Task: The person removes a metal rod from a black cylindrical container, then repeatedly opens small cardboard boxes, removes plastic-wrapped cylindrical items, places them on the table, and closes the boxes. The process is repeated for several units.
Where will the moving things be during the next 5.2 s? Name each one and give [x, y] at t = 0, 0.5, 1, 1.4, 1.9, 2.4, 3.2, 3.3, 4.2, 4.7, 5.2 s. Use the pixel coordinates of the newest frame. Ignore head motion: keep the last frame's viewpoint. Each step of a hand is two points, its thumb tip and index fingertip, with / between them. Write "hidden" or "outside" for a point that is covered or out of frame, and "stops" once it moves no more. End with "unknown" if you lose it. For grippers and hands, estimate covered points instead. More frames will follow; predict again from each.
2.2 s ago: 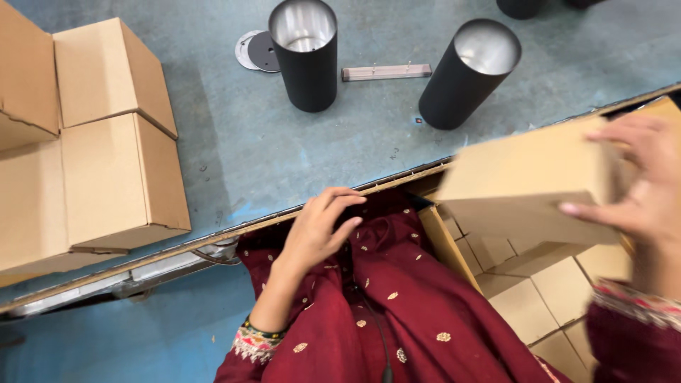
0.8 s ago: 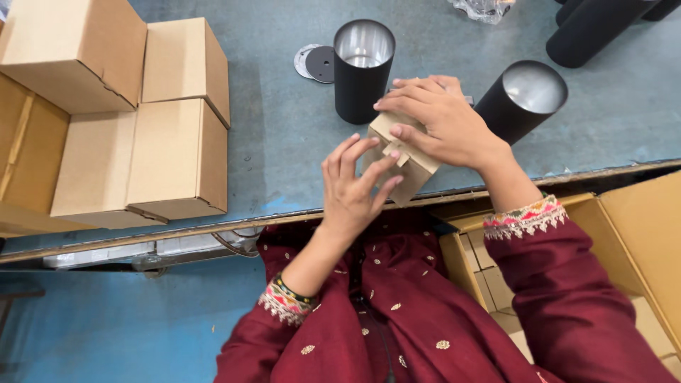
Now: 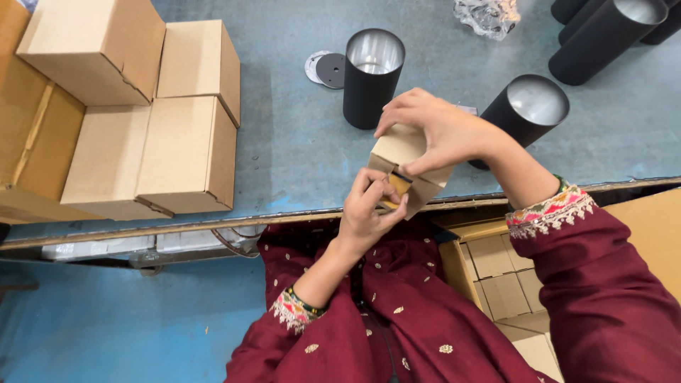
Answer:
small brown cardboard box: [410, 168] [412, 170] [417, 159] [420, 160] [407, 146] [409, 150] [408, 158] [409, 164] [417, 173] [412, 162] [408, 151]
black metal cylinder: hidden hidden hidden hidden [408, 133] [408, 133] [408, 133] [412, 136] [459, 91] [565, 164] [509, 129]
clear plastic bag: hidden hidden hidden hidden [416, 124] [413, 125] [423, 134] [418, 135] [430, 135] [431, 106] [406, 133]
left hand: [404, 197]/[390, 195] [404, 202]/[392, 200] [403, 184]/[386, 183] [415, 151]/[408, 114] [339, 129]/[347, 109] [364, 119]/[374, 108] [394, 125]/[393, 130] [395, 142]/[394, 140] [432, 188]/[388, 84] [388, 124]/[399, 91] [429, 177]/[388, 152]
right hand: [406, 170]/[382, 134] [413, 155]/[386, 122] [447, 101]/[434, 98] [457, 119]/[466, 113] [468, 137]/[474, 125] [478, 132]/[451, 127] [471, 129]/[459, 126] [440, 126]/[428, 122] [486, 124]/[498, 114] [600, 184]/[618, 180] [499, 131]/[510, 119]

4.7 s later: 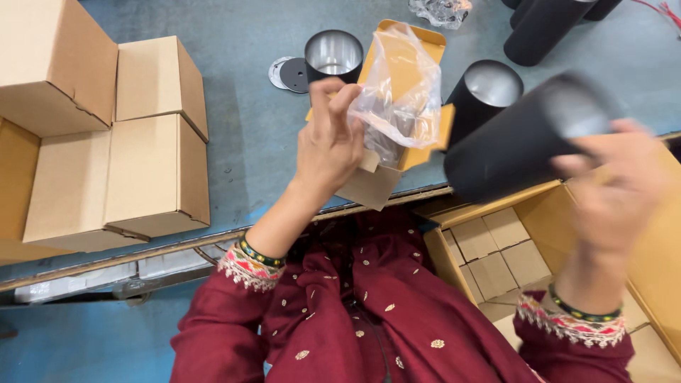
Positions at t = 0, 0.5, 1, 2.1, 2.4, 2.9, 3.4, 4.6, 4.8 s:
small brown cardboard box: [383, 154] [380, 144] [368, 141] [384, 144] [385, 145] [388, 140] [389, 139] [411, 158] [339, 116]
black metal cylinder: [527, 140] [473, 113] stops
clear plastic bag: [396, 98] [377, 128] [371, 128] hidden hidden hidden hidden hidden hidden
left hand: [356, 121]/[361, 86] [402, 168]/[361, 148] [287, 77]/[288, 67] [387, 199]/[382, 187] [386, 201]/[384, 192] [386, 175]/[367, 151] [381, 177]/[365, 155] [382, 195]/[421, 135] [336, 154]/[317, 80]
right hand: [560, 155]/[575, 150] [464, 116]/[473, 103] [430, 117]/[422, 91] [407, 153]/[398, 132] [400, 174]/[392, 153] [391, 181]/[394, 157] [384, 184]/[395, 158] [395, 206]/[396, 193] [435, 206]/[437, 177]

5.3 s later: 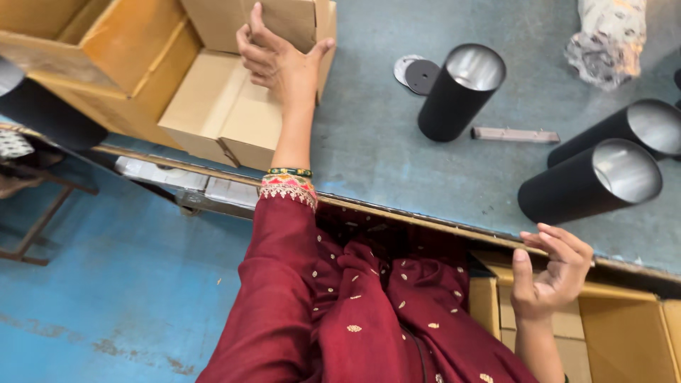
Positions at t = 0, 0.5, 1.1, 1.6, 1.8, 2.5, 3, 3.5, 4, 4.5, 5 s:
small brown cardboard box: [285, 27] hidden hidden hidden hidden [298, 19] stops
small brown cardboard box: hidden outside outside [603, 373] outside [673, 356] [499, 170] [495, 166] [490, 166] [473, 171] [476, 173]
left hand: [331, 37]/[245, 3] [352, 130]/[333, 115] [388, 179]/[378, 154] [401, 185]/[398, 162] [404, 187]/[401, 163] [425, 188]/[422, 165] [431, 191]/[428, 162] [481, 194]/[484, 151] [467, 181]/[456, 171] [441, 206]/[434, 203] [442, 211]/[441, 211]
right hand: [522, 247]/[545, 235] [539, 323]/[553, 317] outside [560, 366]/[575, 336] outside/[582, 344] outside [482, 156]/[511, 119] [500, 129]/[488, 113] [478, 148]/[475, 115] [460, 179]/[452, 134] [467, 185]/[453, 139]

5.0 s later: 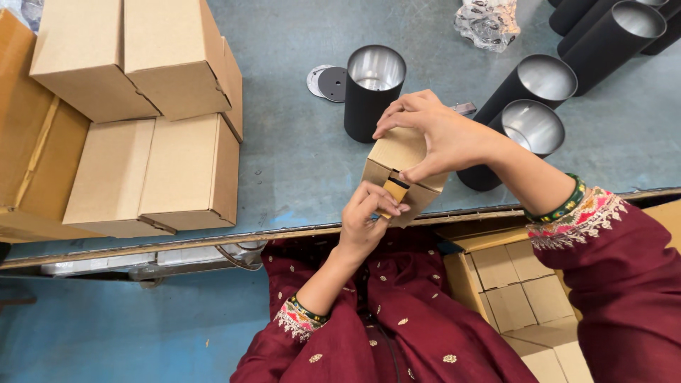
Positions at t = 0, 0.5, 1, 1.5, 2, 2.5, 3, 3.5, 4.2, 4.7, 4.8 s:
small brown cardboard box: [404, 172] [404, 180] [413, 168] [416, 176] [390, 173] [367, 170] [373, 176] [373, 175] [377, 175] [371, 179] [365, 182]
black metal cylinder: hidden hidden hidden hidden [392, 176] [392, 176] [392, 176] [386, 167] [379, 158] [375, 149] [377, 134]
clear plastic bag: hidden hidden hidden hidden [394, 159] [394, 159] [385, 150] [394, 142] [372, 152] [369, 137] [371, 154]
left hand: [394, 207]/[392, 209] [389, 211]/[387, 215] [378, 214]/[383, 215] [407, 167]/[403, 133] [325, 125]/[338, 132] [313, 157]/[312, 149] [362, 147]/[367, 143] [382, 176]/[372, 170] [363, 205]/[301, 126] [364, 198]/[352, 147] [362, 201]/[345, 149]
right hand: [406, 179]/[378, 138] [403, 168]/[381, 124] [486, 85]/[469, 65] [452, 128]/[452, 100] [426, 198]/[414, 154] [395, 210]/[415, 167] [381, 181]/[372, 161] [394, 187]/[396, 180] [405, 183]/[393, 171] [402, 173]/[398, 168] [411, 152]/[411, 140]

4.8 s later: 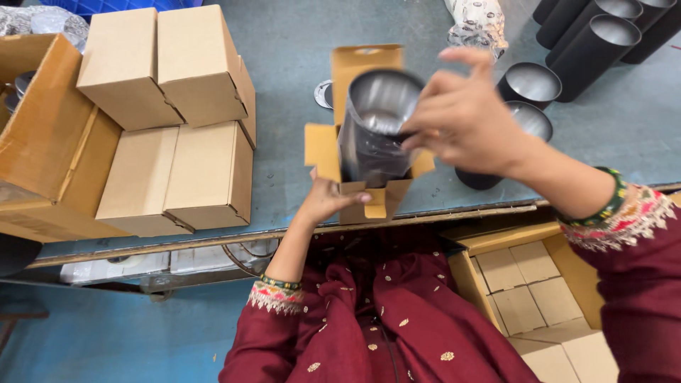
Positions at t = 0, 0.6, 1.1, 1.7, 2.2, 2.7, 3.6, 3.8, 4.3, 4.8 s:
small brown cardboard box: [370, 181] [342, 160] [343, 161] [342, 164] [337, 159] [368, 158] stops
black metal cylinder: [380, 122] [518, 90] [508, 100] [443, 126] stops
clear plastic bag: [375, 144] [403, 137] [376, 102] [360, 157] [334, 163] hidden hidden hidden hidden hidden
left hand: [368, 199]/[351, 152] [346, 196]/[279, 136] [347, 120]/[353, 102] [340, 168]/[339, 169] [274, 136]/[264, 117] [383, 193]/[364, 146] [358, 187]/[357, 169] [364, 202]/[357, 173] [366, 177]/[349, 165] [366, 172]/[352, 161]
right hand: [410, 145]/[409, 133] [556, 79]/[571, 68] [558, 95]/[573, 85] [437, 136]/[444, 117] [388, 146]/[379, 131] [382, 141]/[394, 101] [381, 173]/[376, 168] [381, 179]/[375, 172] [365, 198]/[374, 171] [368, 186]/[378, 165]

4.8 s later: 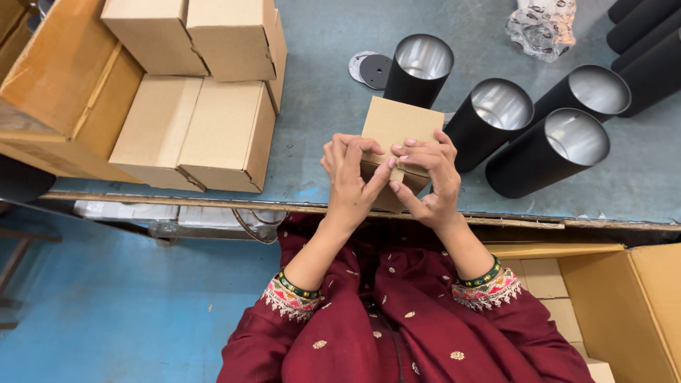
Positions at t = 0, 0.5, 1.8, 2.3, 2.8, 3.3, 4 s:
small brown cardboard box: [400, 147] [400, 148] hidden hidden hidden [188, 96] [188, 96]
small brown cardboard box: hidden hidden hidden [557, 375] [557, 358] [591, 295] [541, 155]
left hand: [391, 163]/[378, 149] [396, 164]/[380, 132] unknown
right hand: [390, 179]/[406, 159] [395, 168]/[408, 159] [537, 263]/[543, 258] outside/[556, 374] [560, 371]/[586, 326] [603, 334]/[651, 277] [542, 130]/[591, 112]

